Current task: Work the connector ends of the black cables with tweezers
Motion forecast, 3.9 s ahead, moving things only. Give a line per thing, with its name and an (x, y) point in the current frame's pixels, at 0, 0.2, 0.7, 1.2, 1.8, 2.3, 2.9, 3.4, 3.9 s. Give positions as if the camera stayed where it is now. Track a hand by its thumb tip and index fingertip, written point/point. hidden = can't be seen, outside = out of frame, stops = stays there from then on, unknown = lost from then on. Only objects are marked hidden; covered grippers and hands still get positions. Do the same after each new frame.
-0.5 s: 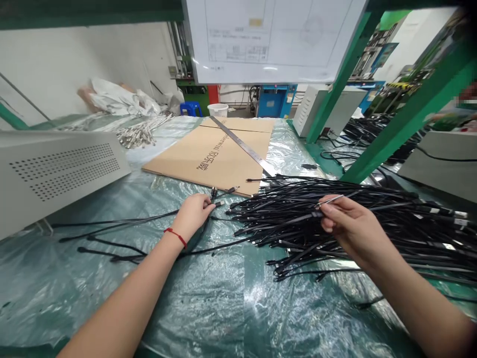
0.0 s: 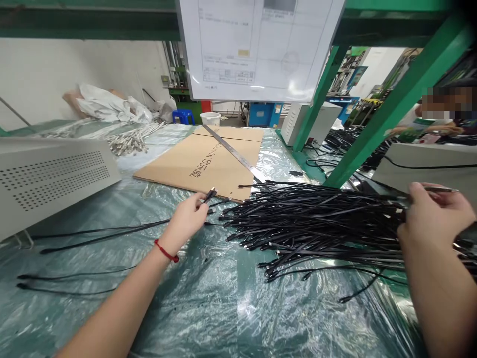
metal clipper-style tweezers: (438, 191) (373, 184) (285, 260) (283, 255) (277, 266) (282, 256) (284, 246) (279, 240) (282, 269)
black USB cable: (125, 271) (146, 259) (177, 248) (189, 243) (185, 246) (186, 245) (189, 244) (191, 245) (188, 235)
black USB cable: (112, 290) (142, 269) (169, 272) (178, 266) (173, 269) (173, 269) (176, 267) (177, 271) (178, 255)
left hand: (206, 205)/(210, 204) (234, 217)/(234, 227) (258, 255)/(260, 261) (261, 256)/(265, 256) (259, 260)/(263, 266) (261, 260)/(262, 265) (265, 263)/(268, 264) (263, 264)/(271, 258) (261, 260)/(262, 266)
right hand: (413, 177)/(416, 185) (360, 185)/(360, 186) (280, 261)/(275, 250) (273, 257)/(273, 247) (268, 266)/(266, 257) (270, 257)/(271, 249) (276, 249)/(275, 241) (270, 241)/(270, 243) (273, 269)/(272, 255)

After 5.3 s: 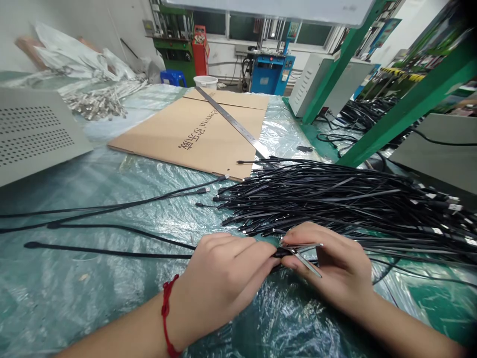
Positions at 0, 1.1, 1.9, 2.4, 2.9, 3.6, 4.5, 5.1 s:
metal clipper-style tweezers: (302, 256) (308, 234) (297, 264) (299, 259) (297, 232) (295, 265) (296, 230) (308, 240)
black USB cable: (164, 239) (162, 244) (169, 247) (168, 245) (165, 244) (166, 247) (158, 250) (157, 257)
black USB cable: (153, 256) (150, 263) (158, 264) (158, 263) (155, 261) (156, 264) (149, 269) (141, 276)
left hand: (271, 259)/(274, 258) (265, 245)/(272, 242) (265, 256)/(276, 253) (266, 254)/(275, 250) (258, 249)/(275, 239) (254, 251)/(272, 246) (273, 254)/(275, 246) (270, 250)/(283, 252)
right hand: (284, 257)/(286, 245) (292, 241)/(294, 228) (279, 261)/(283, 249) (283, 256)/(284, 247) (284, 239)/(286, 231) (279, 259)/(280, 247) (287, 232)/(286, 224) (294, 244)/(294, 236)

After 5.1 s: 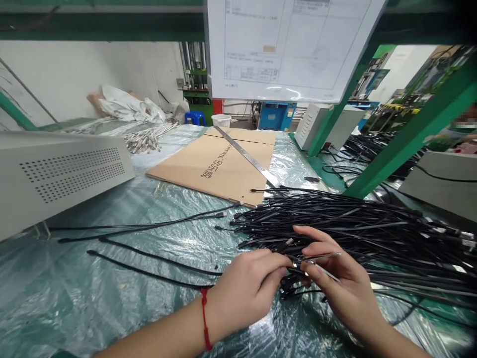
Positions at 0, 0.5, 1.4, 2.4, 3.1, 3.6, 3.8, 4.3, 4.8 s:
metal clipper-style tweezers: (315, 262) (305, 258) outside (326, 243) (315, 277) (326, 248) (320, 265) (314, 280) (311, 284)
black USB cable: (142, 228) (142, 228) (138, 224) (152, 223) (200, 231) (211, 212) (211, 215) (214, 222) (213, 222)
black USB cable: (138, 231) (138, 231) (132, 236) (146, 227) (206, 243) (215, 247) stops
left hand: (283, 270)/(295, 273) (282, 282)/(280, 277) (222, 216)/(218, 214) (229, 217)/(229, 218) (283, 268)/(283, 263) (278, 270)/(287, 273) (281, 274)/(288, 277) (282, 275)/(290, 276) (282, 280)/(290, 279)
right hand: (304, 265)/(303, 257) (294, 263)/(293, 257) outside (310, 239)/(308, 233) (299, 276)/(299, 268) (314, 251)/(315, 246) (304, 266)/(307, 256) (302, 286)/(302, 271) (300, 285)/(299, 274)

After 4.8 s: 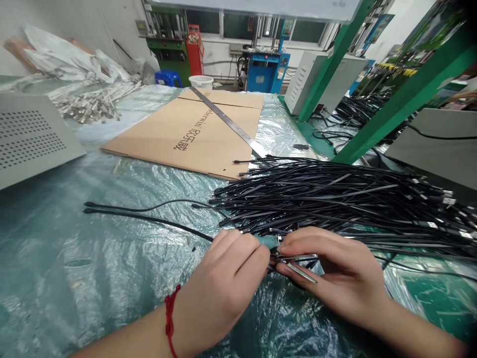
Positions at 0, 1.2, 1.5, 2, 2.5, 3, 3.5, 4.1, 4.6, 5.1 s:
metal clipper-style tweezers: (296, 266) (306, 266) (298, 267) (295, 268) (291, 268) (298, 234) (314, 225) outside (311, 227) (298, 260)
black USB cable: (186, 201) (172, 259) (173, 261) (173, 262) (173, 262) (173, 258) (187, 233) hidden hidden hidden
black USB cable: (186, 228) (187, 226) (188, 226) (188, 226) (189, 225) (186, 223) (190, 222) (174, 244) (176, 225) (181, 225)
left hand: (263, 262)/(273, 260) (257, 257)/(269, 252) (259, 257)/(269, 255) (261, 258)/(266, 262) (258, 259)/(259, 275) (266, 256)/(271, 250) (256, 246)/(272, 234) (271, 261)/(270, 259) (267, 253)/(279, 245) (259, 255)/(271, 256)
right hand: (283, 265)/(283, 256) (290, 262)/(292, 252) (285, 264)/(284, 255) (282, 266)/(279, 259) (281, 267)/(275, 263) (284, 240)/(287, 230) (295, 229)/(300, 219) outside (298, 239)/(298, 225) (285, 262)/(285, 246)

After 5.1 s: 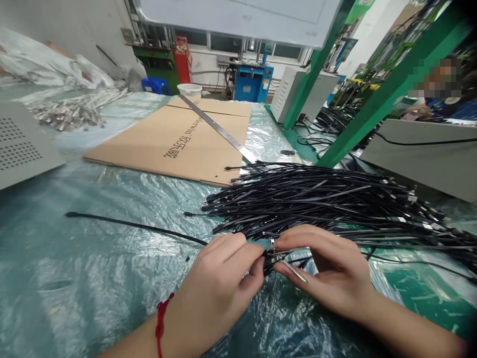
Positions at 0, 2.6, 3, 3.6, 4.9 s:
metal clipper-style tweezers: (291, 261) hidden (295, 214) (282, 215) (276, 244)
black USB cable: (175, 235) hidden (227, 249) (173, 234) (172, 245)

